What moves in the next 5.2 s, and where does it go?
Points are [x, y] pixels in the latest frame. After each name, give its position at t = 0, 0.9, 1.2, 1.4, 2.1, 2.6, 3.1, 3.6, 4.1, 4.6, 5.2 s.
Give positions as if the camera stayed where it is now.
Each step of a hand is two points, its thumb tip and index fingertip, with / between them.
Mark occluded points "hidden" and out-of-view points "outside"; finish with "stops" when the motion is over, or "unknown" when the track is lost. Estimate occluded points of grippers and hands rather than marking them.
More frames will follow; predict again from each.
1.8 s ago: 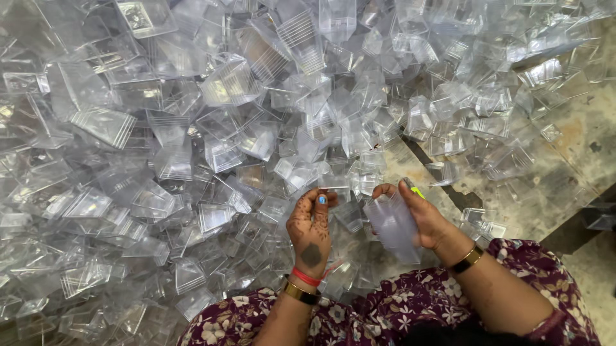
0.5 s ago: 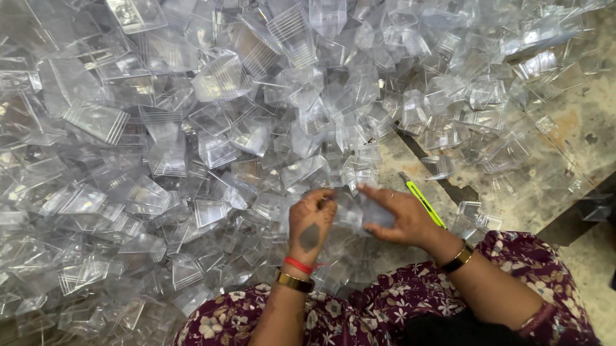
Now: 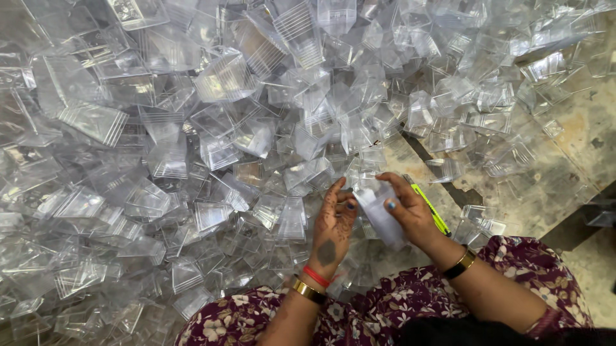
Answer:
stack of clear plastic cups: [381, 213] [389, 213] [390, 209] [382, 202] [379, 191] [398, 172] [354, 220] [360, 221] [346, 219] [349, 214] [364, 217]
yellow-green utility knife: [428, 208] [428, 208] [428, 208] [428, 208] [428, 208] [428, 208] [428, 208] [428, 208] [429, 210] [402, 175] [401, 192]
left hand: [357, 204]/[344, 178] [384, 227]/[356, 181] [384, 225]/[359, 188] [384, 223]/[368, 191] [376, 217]/[352, 190] [359, 209]/[333, 184] [349, 205]/[333, 184] [337, 209]/[342, 178] [320, 196]/[332, 175] [348, 215]/[331, 184] [365, 238]/[349, 202]
right hand: [382, 199]/[374, 172] [423, 167]/[379, 166] [426, 171]/[383, 161] [408, 178]/[389, 157] [386, 198]/[396, 149] [400, 188]/[417, 135] [368, 245]/[358, 182] [372, 242]/[368, 180] [411, 196]/[422, 189] [390, 175]/[391, 159] [388, 201]/[383, 209]

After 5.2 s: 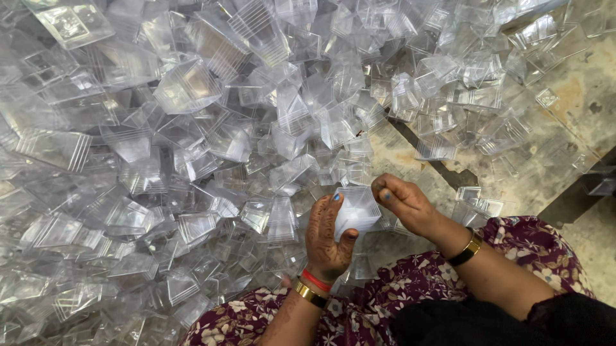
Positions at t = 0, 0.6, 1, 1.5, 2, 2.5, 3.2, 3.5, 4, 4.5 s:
stack of clear plastic cups: [355, 210] [358, 211] [354, 209] [353, 206] [369, 245] [369, 246] [365, 240] [357, 238] [356, 223] [344, 202]
yellow-green utility knife: [384, 184] [383, 203] [379, 205] [397, 204] [416, 202] [437, 201] [437, 200] [434, 197] [398, 199] [379, 212]
left hand: [358, 231]/[340, 196] [365, 233]/[350, 199] [361, 228]/[346, 196] [356, 218]/[341, 186] [367, 234]/[376, 212] [368, 236]/[377, 217] [367, 231]/[374, 213] [362, 227]/[370, 207] [346, 211]/[348, 181] [321, 204]/[312, 180]
right hand: [379, 191]/[376, 198] [379, 230]/[379, 199] [374, 222]/[378, 202] [372, 214]/[384, 206] [403, 270]/[383, 221] [384, 267]/[389, 215] [381, 258]/[389, 218] [377, 254]/[397, 226] [384, 219]/[385, 195] [358, 237]/[353, 183]

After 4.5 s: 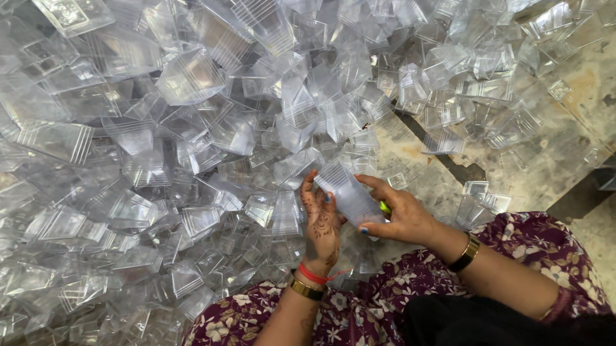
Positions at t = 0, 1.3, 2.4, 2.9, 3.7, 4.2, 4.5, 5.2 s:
stack of clear plastic cups: [348, 196] [376, 188] [357, 197] [395, 171] [381, 198] [375, 205] [379, 204] [339, 189]
yellow-green utility knife: [384, 207] [403, 187] [398, 198] [406, 200] [406, 195] [404, 189] [411, 185] [423, 169]
left hand: [326, 198]/[316, 173] [283, 192]/[272, 168] [310, 196]/[291, 170] [391, 234]/[365, 175] [384, 227]/[360, 175] [383, 229]/[356, 174] [384, 232]/[364, 177] [355, 203]/[313, 160]
right hand: [363, 231]/[358, 177] [388, 203]/[382, 161] [380, 219]/[371, 177] [403, 186]/[415, 142] [398, 197]/[393, 166] [396, 192]/[386, 184] [402, 179]/[396, 182] [404, 182]/[400, 176]

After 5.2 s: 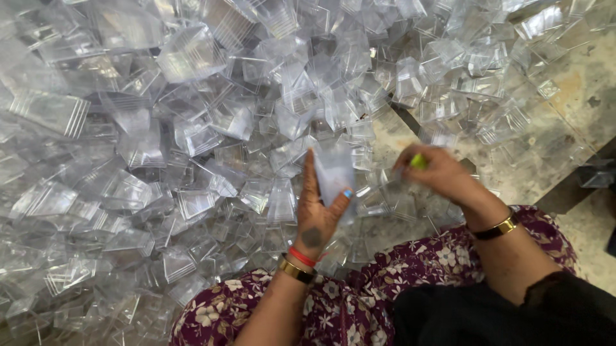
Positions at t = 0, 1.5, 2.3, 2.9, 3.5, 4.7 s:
stack of clear plastic cups: [335, 179] [394, 157] [363, 204] [412, 137] [420, 132] [364, 202]
yellow-green utility knife: [417, 162] [427, 176] [390, 202] [427, 168] [426, 170] [394, 198]
left hand: [350, 193]/[310, 149] [382, 216]/[360, 179] [357, 196]/[343, 161] [366, 204]/[354, 170] [371, 204]/[372, 200] [326, 175]/[326, 174]
right hand: [397, 174]/[394, 169] [411, 154]/[405, 143] [373, 223]/[366, 153] [413, 153]/[432, 107] [419, 146]/[444, 107] [382, 221]/[361, 162]

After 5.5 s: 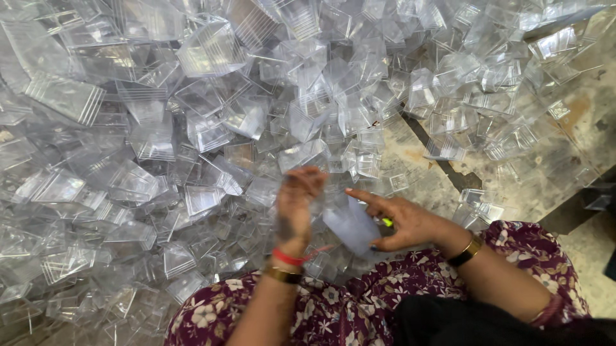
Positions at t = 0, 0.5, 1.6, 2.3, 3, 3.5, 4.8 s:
stack of clear plastic cups: [353, 227] [375, 191] [452, 127] [381, 176] [399, 162] [387, 173] [411, 148]
yellow-green utility knife: [387, 222] [403, 198] [451, 170] [406, 198] [417, 189] [413, 192] [423, 183]
left hand: [292, 175]/[311, 175] [358, 200]/[345, 169] [382, 222]/[363, 178] [371, 208]/[359, 173] [376, 215]/[367, 183] [372, 213]/[362, 181] [375, 216]/[369, 185]
right hand: [375, 247]/[351, 186] [382, 201]/[389, 150] [448, 142]/[465, 108] [390, 191]/[402, 147] [408, 175]/[426, 138] [394, 188]/[412, 139] [415, 167]/[436, 133]

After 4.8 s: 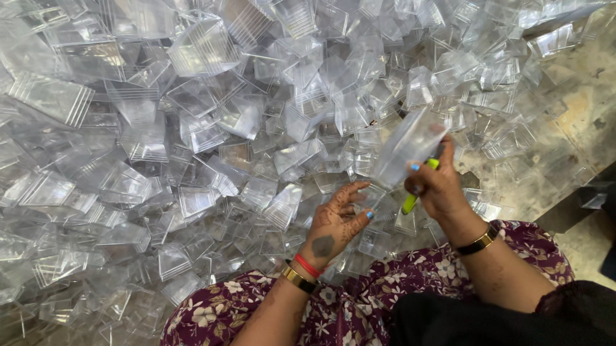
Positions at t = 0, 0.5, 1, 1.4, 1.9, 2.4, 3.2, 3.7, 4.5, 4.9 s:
stack of clear plastic cups: [409, 147] [408, 148] [368, 206] [348, 187] [354, 187] [349, 183] [369, 199] [377, 199] [400, 174] [414, 159]
yellow-green utility knife: [421, 183] [422, 182] [397, 205] [397, 208] [402, 206] [403, 207] [405, 209] [409, 206] [432, 180] [444, 168]
left hand: [372, 216]/[366, 185] [367, 263]/[369, 254] [360, 206]/[342, 167] [334, 186]/[322, 171] [341, 193]/[325, 171] [325, 188]/[312, 163] [310, 183]/[295, 161] [343, 196]/[344, 193] [342, 204]/[338, 200] [380, 249]/[376, 250]
right hand: [412, 167]/[434, 132] [411, 167]/[434, 125] [378, 220]/[375, 161] [372, 216]/[373, 173] [372, 215]/[368, 178] [374, 217]/[371, 178] [377, 218]/[377, 178] [381, 215]/[376, 177] [403, 183]/[401, 162] [417, 163]/[424, 134]

